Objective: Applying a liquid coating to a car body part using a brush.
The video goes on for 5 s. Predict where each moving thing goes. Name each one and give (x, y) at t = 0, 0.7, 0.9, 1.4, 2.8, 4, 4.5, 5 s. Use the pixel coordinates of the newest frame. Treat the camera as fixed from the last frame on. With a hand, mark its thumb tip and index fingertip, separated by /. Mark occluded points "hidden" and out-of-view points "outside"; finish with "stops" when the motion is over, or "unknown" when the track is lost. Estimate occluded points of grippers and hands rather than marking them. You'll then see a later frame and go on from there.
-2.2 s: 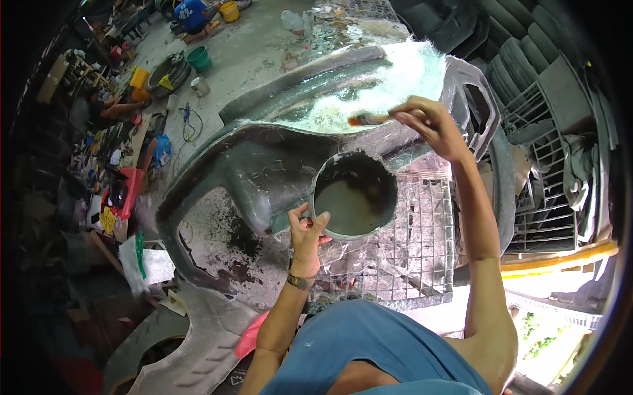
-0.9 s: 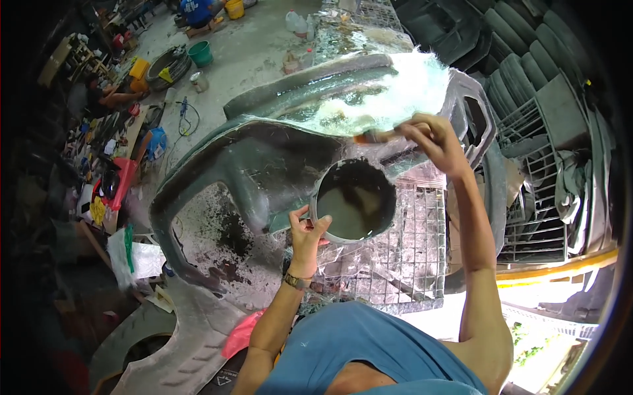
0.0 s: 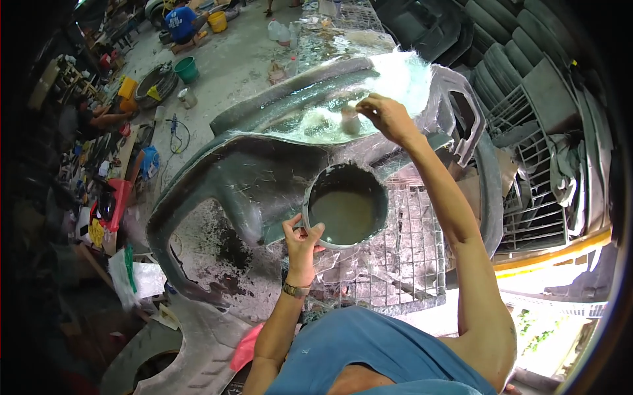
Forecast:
round gray resin bucket: (345, 204) (351, 197) (347, 198) (345, 215) (342, 227) stops
wooden-handled paintbrush: (353, 115) (378, 186) (380, 132) (353, 91) (290, 111) (323, 102) (275, 115) (361, 83)
left hand: (320, 224)/(302, 215) (327, 215)/(309, 208) (321, 219)/(304, 212) (321, 233)/(304, 225) (321, 245)/(304, 234) stops
right hand: (359, 112)/(362, 111) (392, 176)/(391, 180) (404, 116)/(399, 123) (356, 99)/(354, 94) (297, 119)/(297, 112) (324, 89)/(335, 92) (273, 107)/(283, 109) (359, 72)/(363, 81)

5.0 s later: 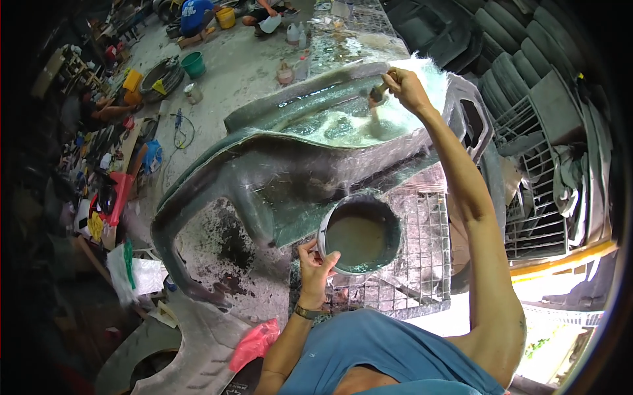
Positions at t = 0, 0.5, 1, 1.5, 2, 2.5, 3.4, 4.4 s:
wooden-handled paintbrush: (382, 88) (316, 116) (374, 96) (296, 123) (290, 119) (332, 104) (287, 120) (337, 112)
right hand: (380, 77)/(384, 86) (311, 108)/(323, 113) (376, 77)/(379, 87) (305, 124)/(298, 120) (306, 106)/(302, 107) (346, 94)/(342, 96) (295, 110)/(293, 114) (340, 99)/(345, 107)

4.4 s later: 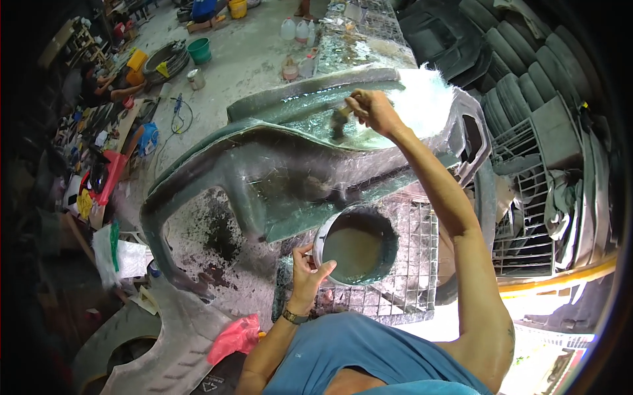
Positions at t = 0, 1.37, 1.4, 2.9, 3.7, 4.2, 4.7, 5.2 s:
round gray resin bucket: (356, 246) (351, 245) (351, 245) (337, 223) (340, 216) (336, 223) (342, 225) (343, 221)
wooden-handled paintbrush: (344, 113) (335, 125) (338, 125) (337, 119) (389, 122) (332, 116) (379, 122) (349, 116)
left hand: (334, 261)/(315, 245) (325, 261)/(305, 247) (325, 260)/(305, 247) (310, 247)/(289, 235) (313, 242)/(292, 230) (312, 249)/(290, 236) (317, 250)/(296, 235) (318, 245)/(296, 232)
right hand: (349, 100)/(353, 109) (341, 114)/(337, 121) (345, 116)/(340, 122) (330, 106)/(343, 113) (397, 103)/(393, 115) (334, 101)/(339, 110) (378, 112)/(385, 120) (345, 100)/(361, 115)

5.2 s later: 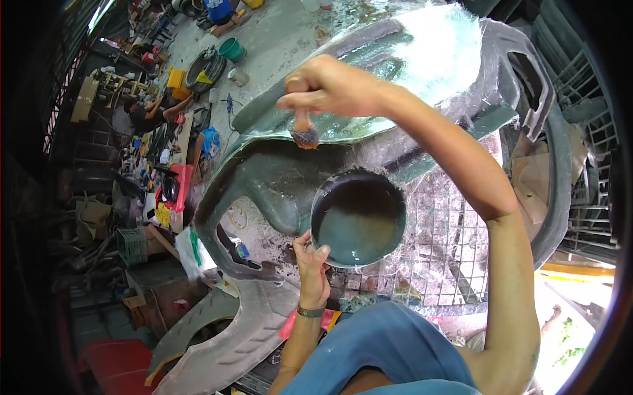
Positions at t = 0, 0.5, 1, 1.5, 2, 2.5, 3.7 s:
wooden-handled paintbrush: (302, 120) (378, 186) (294, 114) (287, 118) (299, 119) stops
right hand: (288, 105)/(321, 110) (381, 169)/(396, 176) (280, 98)/(296, 104) (272, 100)/(285, 104) (295, 110)/(303, 114) (283, 97)/(298, 103) (282, 102)/(299, 108)

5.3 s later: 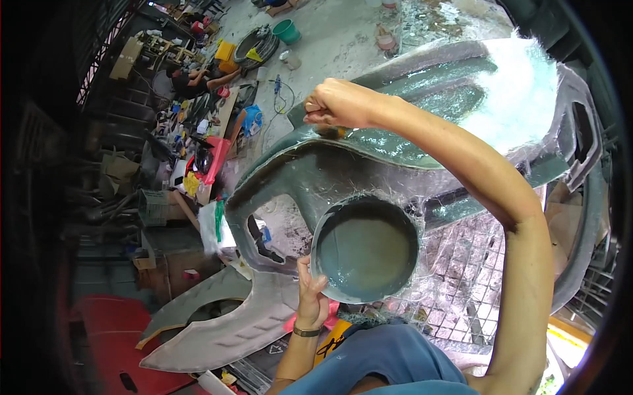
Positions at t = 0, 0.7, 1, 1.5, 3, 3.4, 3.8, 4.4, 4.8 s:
round gray resin bucket: (365, 249) (366, 251) (369, 252) (371, 254) (369, 256) (372, 255) (374, 257) (372, 260) (374, 266)
wooden-handled paintbrush: (328, 127) (318, 114) (345, 98) (338, 110) (312, 117) (323, 135) (338, 101) (283, 126) (347, 124)
left hand: (326, 276)/(317, 255) (326, 278)/(314, 256) (326, 279)/(315, 257) (329, 280)/(318, 255) (328, 281)/(320, 253) (331, 279)/(320, 256) (333, 281)/(324, 257) (333, 281)/(327, 255) (333, 287)/(331, 256)
right hand: (313, 119)/(332, 107) (307, 105)/(326, 110) (337, 89)/(347, 99) (343, 102)/(344, 107) (294, 92)/(313, 96) (290, 112)/(302, 111) (326, 91)/(341, 100) (282, 118)/(287, 117) (352, 113)/(358, 113)

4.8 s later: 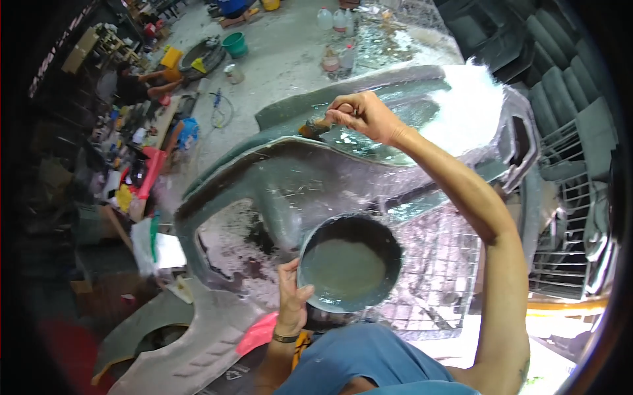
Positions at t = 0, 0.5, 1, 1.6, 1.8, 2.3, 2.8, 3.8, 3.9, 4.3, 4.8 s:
wooden-handled paintbrush: (322, 123) (392, 107) (332, 112) (392, 104) (407, 101) (445, 97) (335, 111) (356, 89) (371, 86) (419, 77) (451, 72)
right hand: (331, 112)/(333, 114) (412, 102)/(407, 102) (355, 95)/(352, 97) (406, 93)/(402, 95) (424, 93)/(420, 95) (463, 89)/(459, 92) (339, 94)/(352, 97) (363, 78)/(367, 81) (381, 76)/(380, 78) (434, 71)/(429, 71) (460, 66)/(456, 67)

